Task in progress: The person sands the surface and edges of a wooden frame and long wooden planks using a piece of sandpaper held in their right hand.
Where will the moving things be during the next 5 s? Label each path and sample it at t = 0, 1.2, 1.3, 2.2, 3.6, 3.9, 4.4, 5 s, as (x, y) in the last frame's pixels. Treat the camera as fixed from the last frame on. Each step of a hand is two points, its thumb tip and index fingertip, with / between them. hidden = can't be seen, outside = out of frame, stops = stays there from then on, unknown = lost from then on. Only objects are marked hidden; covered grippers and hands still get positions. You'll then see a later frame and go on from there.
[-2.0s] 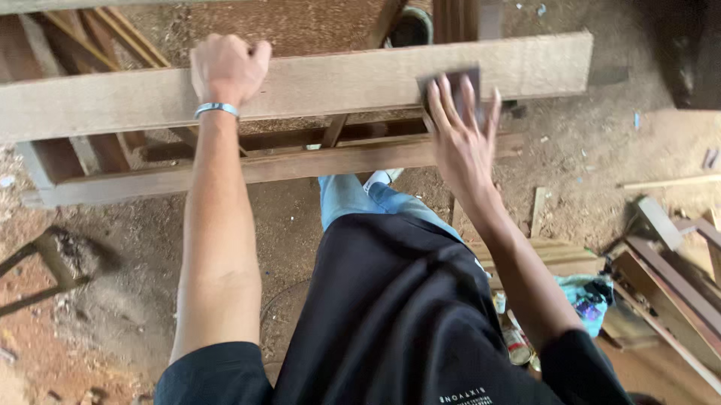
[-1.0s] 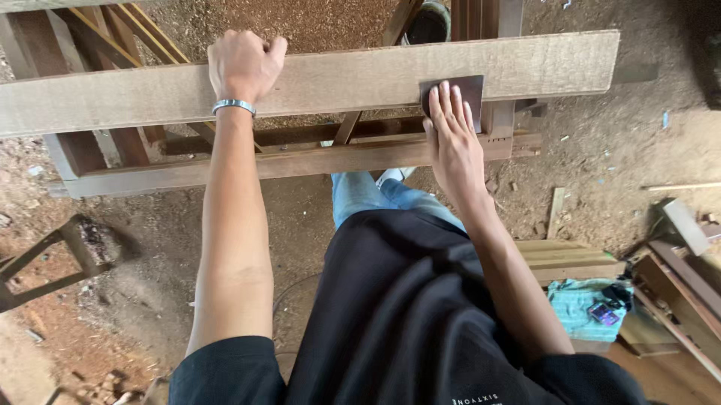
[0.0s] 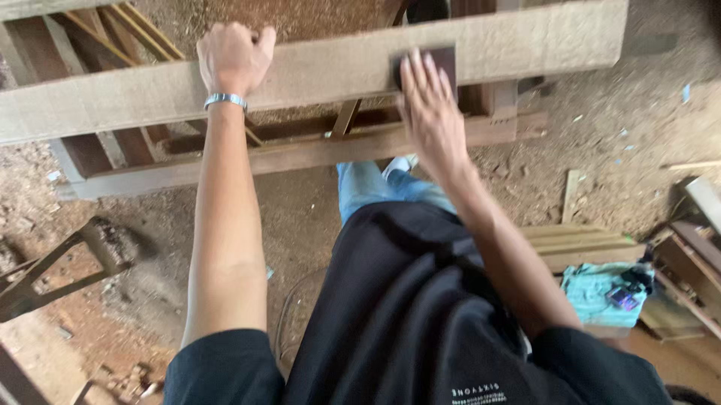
dark square piece of sandpaper: (426, 73) (396, 53) (398, 93) (430, 79) (480, 56) (479, 54) (468, 67) (468, 26)
left hand: (264, 29)/(251, 64) (264, 28)/(253, 68) (264, 28)/(254, 66) (254, 41)/(240, 76) (254, 43)/(242, 82) (254, 41)/(244, 77) stops
right hand: (398, 95)/(406, 58) (371, 77)/(374, 41) (379, 119)/(376, 86) (418, 96)/(425, 58) (458, 64)/(477, 32) (449, 65)/(468, 35) (438, 80)/(458, 47) (437, 49)/(457, 13)

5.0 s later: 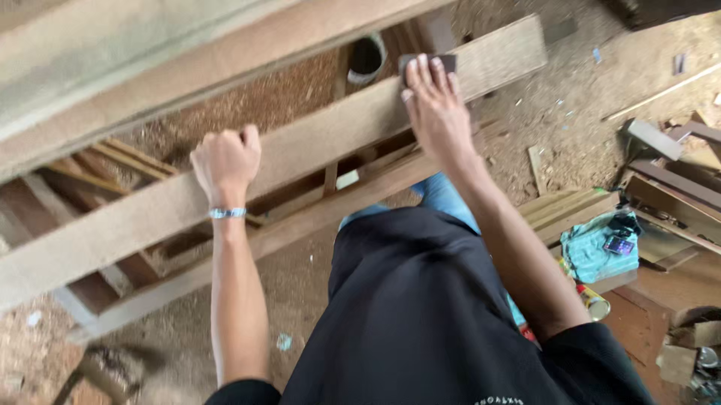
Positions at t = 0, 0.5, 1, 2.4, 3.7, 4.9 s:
dark square piece of sandpaper: (428, 72) (445, 61) (463, 58) (454, 91) (436, 101) (439, 97)
left hand: (244, 127)/(244, 161) (248, 125)/(242, 161) (244, 129)/(242, 163) (240, 124)/(229, 153) (235, 123)/(222, 164) (240, 123)/(220, 161)
right hand: (408, 95)/(415, 64) (422, 78)/(432, 47) (441, 76)/(451, 45) (422, 135)/(440, 79) (408, 128)/(421, 87) (418, 123)/(421, 89)

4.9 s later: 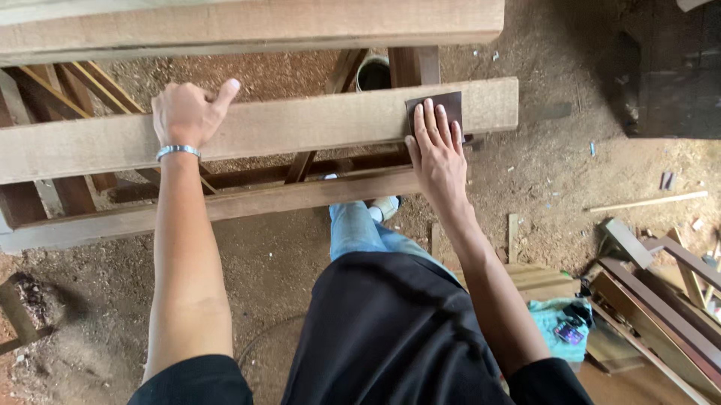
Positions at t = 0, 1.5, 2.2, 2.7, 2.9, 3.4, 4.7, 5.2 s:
dark square piece of sandpaper: (435, 118) (446, 115) (445, 115) (435, 116) (431, 122) (418, 128) (399, 124) (416, 132)
right hand: (408, 137)/(420, 105) (418, 127)/(425, 99) (418, 122)/(424, 97) (406, 123)/(415, 98) (406, 136)/(411, 109) (395, 143)/(400, 115) (377, 149)/(381, 116) (393, 152)/(398, 119)

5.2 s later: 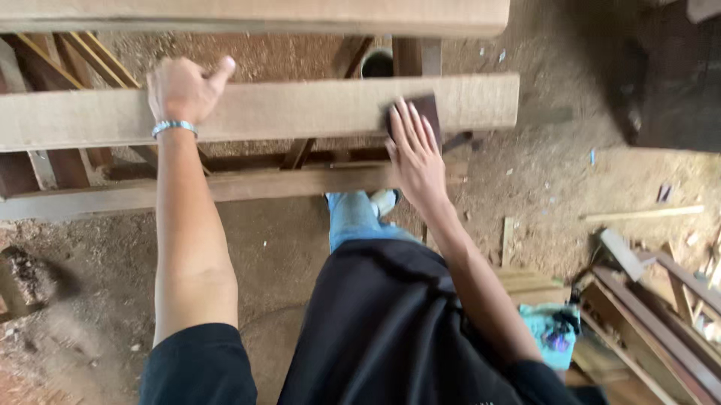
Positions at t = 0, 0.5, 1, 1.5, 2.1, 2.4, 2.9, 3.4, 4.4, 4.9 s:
dark square piece of sandpaper: (413, 120) (403, 97) (396, 91) (430, 83) (425, 115) (428, 129) (414, 146) (399, 95) (402, 82) (397, 80)
left hand: (232, 64)/(203, 102) (233, 67)/(204, 103) (229, 64)/(205, 101) (238, 64)/(214, 96) (231, 66)/(218, 98) (212, 51)/(216, 52) (417, 167)/(430, 145) (389, 84)/(381, 47) (431, 108)/(404, 68) (423, 100)/(401, 63)
right hand: (390, 140)/(396, 106) (382, 107)/(392, 76) (378, 103)/(392, 76) (410, 93)/(430, 69) (466, 118)/(438, 102) (472, 130)/(445, 108) (438, 134)/(408, 135) (546, 113)/(534, 101) (491, 85)/(494, 69) (491, 78)/(494, 63)

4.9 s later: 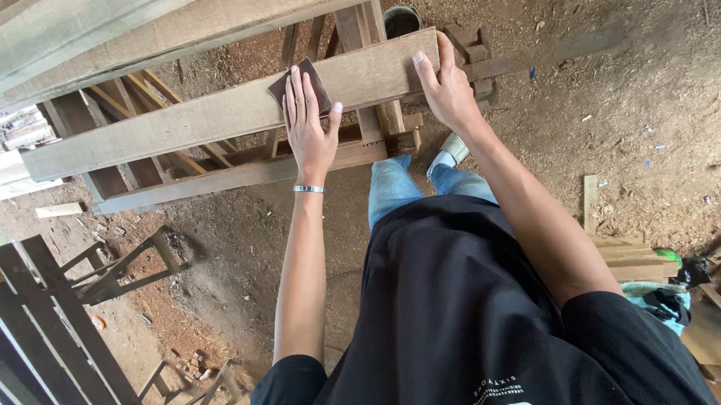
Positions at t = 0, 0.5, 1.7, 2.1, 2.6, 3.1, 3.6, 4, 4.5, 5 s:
dark square piece of sandpaper: (300, 91) (298, 91) (303, 90) (367, 90) (374, 78) (357, 86) (366, 104) (358, 95) (366, 89) (380, 91)
left hand: (338, 102)/(302, 72) (336, 103)/(304, 74) (323, 103)/(307, 68) (401, 113)/(386, 71) (389, 101)/(383, 65) (375, 112)/(368, 73) (376, 122)/(371, 85) (388, 108)/(358, 76) (397, 101)/(373, 72) (412, 103)/(389, 76)
right hand: (419, 57)/(437, 31) (418, 59)/(436, 34) (422, 56)/(438, 30) (424, 53)/(440, 27) (433, 53)/(448, 28) (435, 45)/(449, 25) (438, 51)/(454, 18) (418, 57)/(426, 29) (427, 47)/(426, 43) (433, 47)/(433, 40)

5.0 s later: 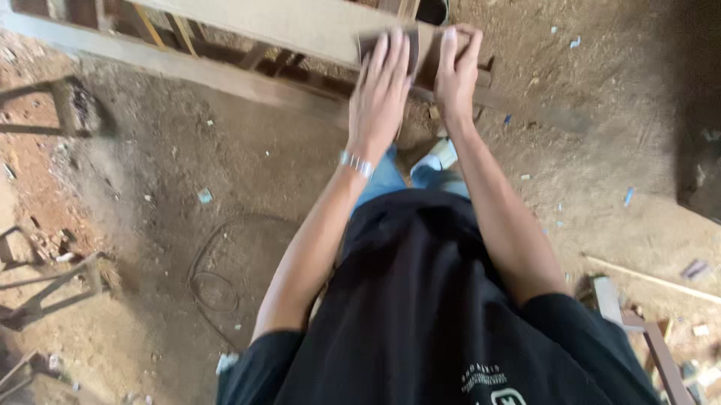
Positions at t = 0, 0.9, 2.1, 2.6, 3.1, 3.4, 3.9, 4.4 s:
dark square piece of sandpaper: (388, 53) (399, 39) (401, 33) (418, 27) (411, 25) (409, 65) (405, 56) (398, 67)
left hand: (409, 83)/(403, 43) (421, 61)/(414, 22) (428, 55)/(419, 18) (435, 53)/(430, 16) (434, 47)/(431, 14) (429, 84)/(424, 50) (424, 82)/(416, 42) (417, 90)/(414, 50)
right hand: (452, 41)/(454, 36) (466, 40)/(469, 36) (472, 32)/(471, 27) (472, 33)/(473, 29) (469, 38)/(470, 36) (472, 34)/(478, 30) (474, 29)/(476, 27) (465, 36)/(490, 32)

